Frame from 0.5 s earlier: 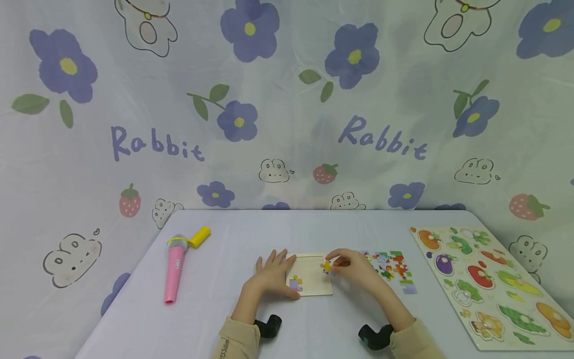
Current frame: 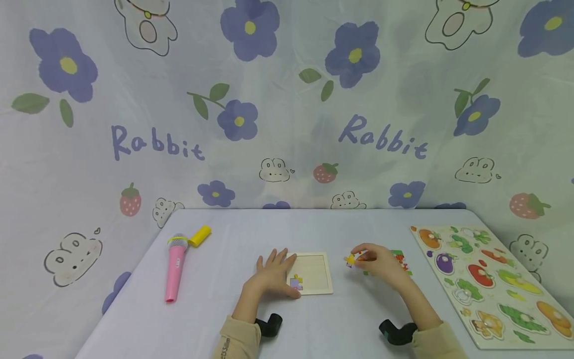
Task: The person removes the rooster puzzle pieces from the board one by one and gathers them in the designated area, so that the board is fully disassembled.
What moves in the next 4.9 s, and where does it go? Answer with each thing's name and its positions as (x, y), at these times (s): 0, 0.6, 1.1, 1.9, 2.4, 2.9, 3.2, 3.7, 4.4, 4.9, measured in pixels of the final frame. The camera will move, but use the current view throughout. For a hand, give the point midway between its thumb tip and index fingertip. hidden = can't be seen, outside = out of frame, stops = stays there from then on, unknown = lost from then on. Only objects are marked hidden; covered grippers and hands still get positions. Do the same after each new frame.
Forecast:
yellow and purple puzzle piece: (351, 260) (373, 265) (387, 279) (388, 282) stops
right hand: (349, 261) (373, 267) (388, 282) (387, 280) (371, 266) (353, 266) (341, 265) (323, 269) (301, 278) (292, 285)

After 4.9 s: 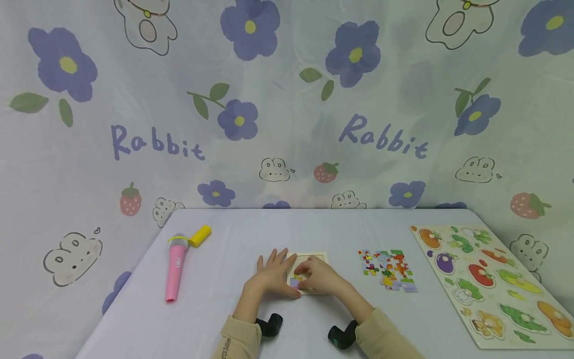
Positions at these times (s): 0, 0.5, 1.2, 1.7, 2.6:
purple corner puzzle piece: (295, 282) (296, 279) (332, 263) (347, 264) (370, 282)
right hand: (292, 284) (293, 277) (328, 260) (345, 261) (366, 280)

